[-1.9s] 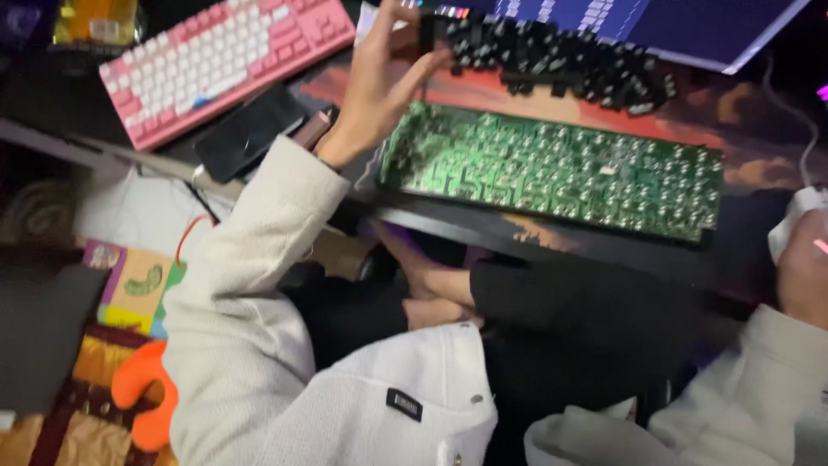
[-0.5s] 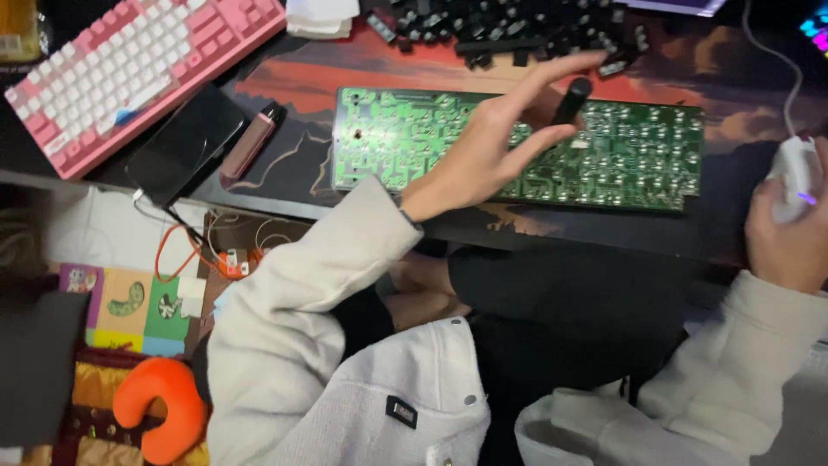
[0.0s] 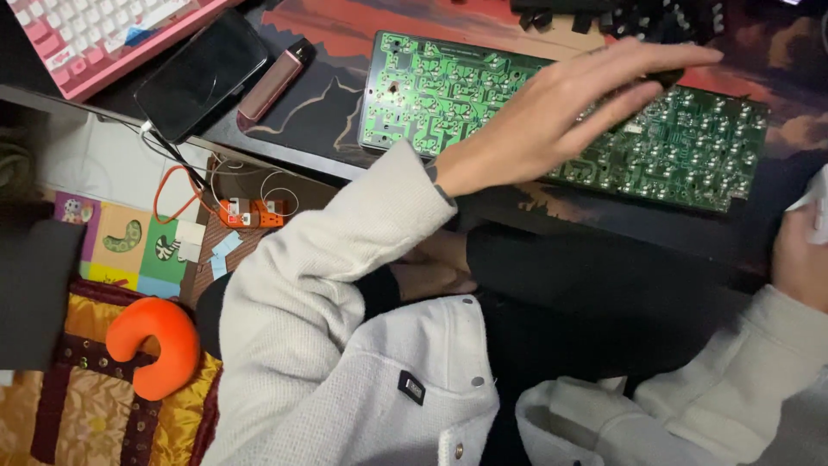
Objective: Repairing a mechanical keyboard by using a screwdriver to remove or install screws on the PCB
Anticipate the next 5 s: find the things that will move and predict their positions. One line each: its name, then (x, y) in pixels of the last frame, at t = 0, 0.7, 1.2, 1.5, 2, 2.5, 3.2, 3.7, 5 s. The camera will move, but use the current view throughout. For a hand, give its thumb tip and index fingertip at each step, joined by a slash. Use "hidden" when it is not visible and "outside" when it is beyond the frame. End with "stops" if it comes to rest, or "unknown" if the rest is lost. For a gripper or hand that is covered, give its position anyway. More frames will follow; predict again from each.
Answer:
black screwdriver: (660, 80) (649, 84) (648, 105) (654, 119) (657, 124) (665, 118) (666, 126) (646, 118) (638, 116)
white wired mouse: (815, 207) outside outside outside outside outside outside outside outside
left hand: (655, 97)/(705, 58) (661, 101)/(700, 77) (668, 110)/(689, 104) (673, 130)/(679, 125) (672, 103)/(695, 117) (680, 132)/(671, 107) (677, 136)/(692, 138) (654, 71)/(708, 123) (663, 110)/(673, 117)
right hand: (817, 198)/(801, 230) (811, 206)/outside outside outside outside outside (825, 209)/outside (821, 212)/outside outside

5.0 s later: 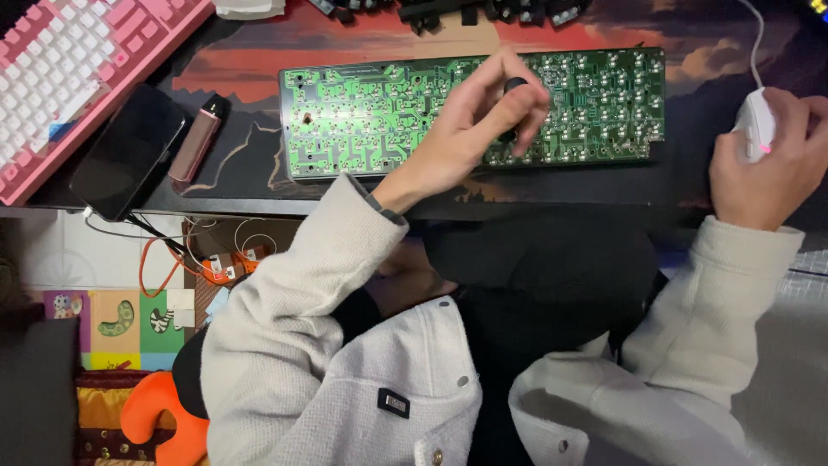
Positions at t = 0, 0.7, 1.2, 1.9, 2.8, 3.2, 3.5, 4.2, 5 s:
white wired mouse: (757, 126) (754, 116) (742, 117) (748, 122) (760, 123) (762, 123) (764, 124) (766, 124) (776, 127)
left hand: (530, 97)/(544, 99) (502, 76)/(547, 123) (524, 111)/(523, 103) (521, 98)/(543, 106) (508, 80)/(546, 102) (514, 93)/(540, 113) (521, 104)/(537, 103) (524, 111)/(516, 89) (515, 99)/(527, 113)
right hand: (744, 140)/(767, 98) (733, 126)/(756, 87) (725, 127)/(745, 89) (727, 132)/(758, 90) (745, 135)/(776, 92) (747, 134)/(781, 93) (747, 133)/(782, 93) (746, 135)/(783, 94) (755, 137)/(811, 96)

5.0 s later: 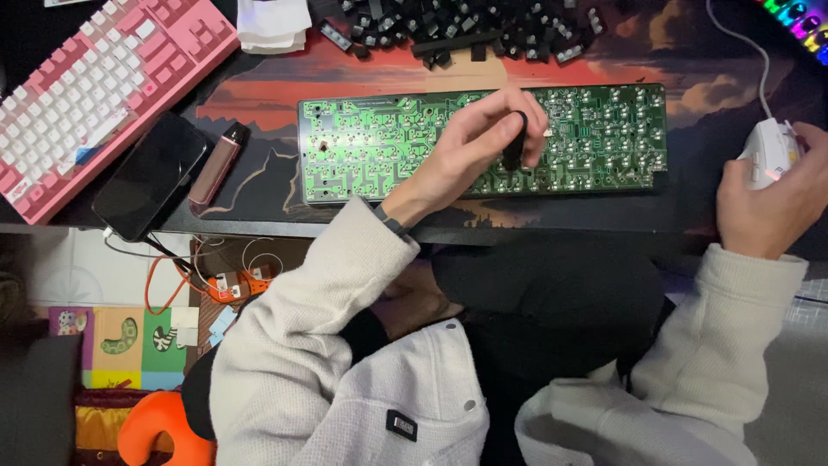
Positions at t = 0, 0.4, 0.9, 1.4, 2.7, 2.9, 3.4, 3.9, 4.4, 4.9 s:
black screwdriver: (515, 140) (508, 134) (504, 129) (506, 133) (501, 125) (503, 125) (514, 137) (520, 125) (500, 121) (517, 125)
white wired mouse: (770, 155) (770, 155) (767, 154) (765, 154) (764, 156) (763, 156) (762, 157) (771, 157) (744, 158) (753, 159)
left hand: (522, 125)/(533, 138) (523, 126)/(526, 119) (490, 91)/(528, 141) (503, 102)/(521, 143) (495, 100)/(533, 132) (495, 90)/(537, 136) (513, 109)/(532, 141) (525, 112)/(537, 119) (498, 105)/(518, 119) (516, 99)/(534, 113)
right hand: (750, 165)/(801, 127) (749, 166)/(791, 129) (746, 166)/(784, 129) (746, 163)/(784, 129) (745, 165)/(785, 133) (745, 163)/(778, 133) (748, 165)/(777, 130) (749, 166)/(780, 131) (729, 169)/(755, 127) (739, 168)/(765, 130)

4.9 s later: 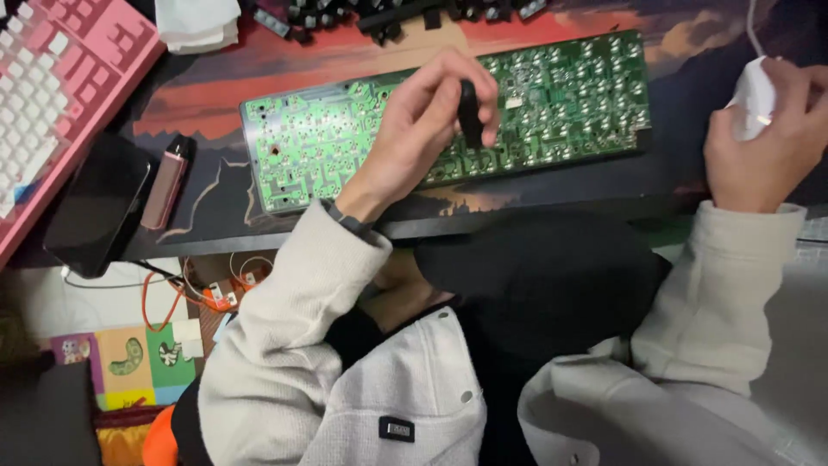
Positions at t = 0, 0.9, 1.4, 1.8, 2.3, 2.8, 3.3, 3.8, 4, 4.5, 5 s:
black screwdriver: (468, 115) (463, 119) (449, 127) (458, 130) (464, 135) (458, 135) (437, 129) (457, 142) (459, 139) (448, 129) (451, 132)
white wired mouse: (754, 100) (759, 97) (758, 96) (757, 96) (757, 99) (758, 99) (738, 91) stops
left hand: (462, 85)/(486, 98) (453, 85)/(480, 124) (430, 67)/(502, 95) (445, 89)/(470, 139) (451, 116)/(491, 136) (442, 121)/(464, 123) (395, 75)/(468, 150) (461, 124)/(480, 147) (474, 135)/(476, 135) (429, 87)/(485, 125) (445, 92)/(482, 132)
right hand: (739, 111)/(767, 65) (750, 109)/(776, 63) (745, 111)/(772, 65) (747, 112)/(776, 64) (751, 113)/(777, 65) (740, 114)/(771, 67) (724, 107)/(749, 55) (722, 107)/(744, 60) (724, 107)/(745, 60) stops

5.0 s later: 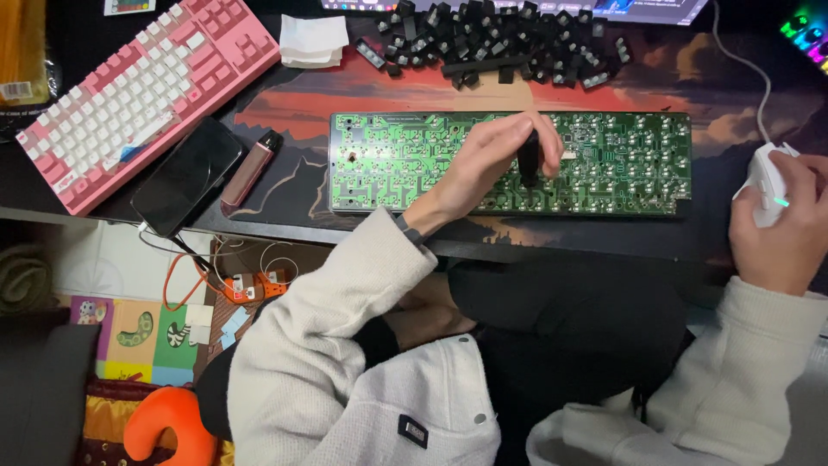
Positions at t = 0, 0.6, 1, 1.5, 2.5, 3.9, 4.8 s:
black screwdriver: (528, 158) (525, 165) (525, 168) (525, 168) (525, 168) (714, 70) (610, 112)
white wired mouse: (770, 185) (770, 183) (797, 178) (798, 184) (814, 203) stops
left hand: (530, 125)/(551, 164) (527, 130)/(558, 156) (492, 116)/(539, 97) (404, 455)/(424, 453) (625, 352)/(654, 285) (446, 229)/(470, 96) (449, 232)/(464, 100)
right hand: (758, 196)/(775, 159) (757, 194)/(780, 157) (778, 188)/(813, 153) (758, 202)/(769, 174) (690, 268)/(692, 242) (753, 45)/(688, 108) (638, 92)/(613, 91)

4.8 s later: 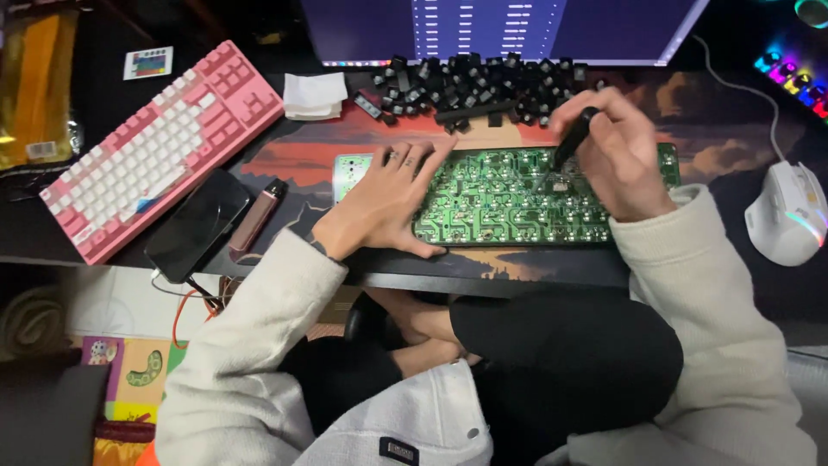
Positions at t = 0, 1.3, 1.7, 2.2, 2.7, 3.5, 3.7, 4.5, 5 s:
black screwdriver: (573, 138) (576, 136) (580, 131) (591, 138) (534, 185) (535, 187) (537, 189) (533, 202) (537, 187)
left hand: (442, 253)/(448, 134) (439, 259)/(448, 143) (442, 257)/(448, 142) (418, 254)/(416, 146) (379, 195)/(386, 155) (372, 190)/(380, 170) stops
right hand: (594, 121)/(575, 121) (630, 101)/(593, 81) (632, 93)/(575, 107) (580, 136)/(586, 127) (524, 193)/(516, 180) (566, 162)/(528, 150) (546, 184)/(546, 166) (554, 192)/(529, 185) (577, 161)/(524, 174)

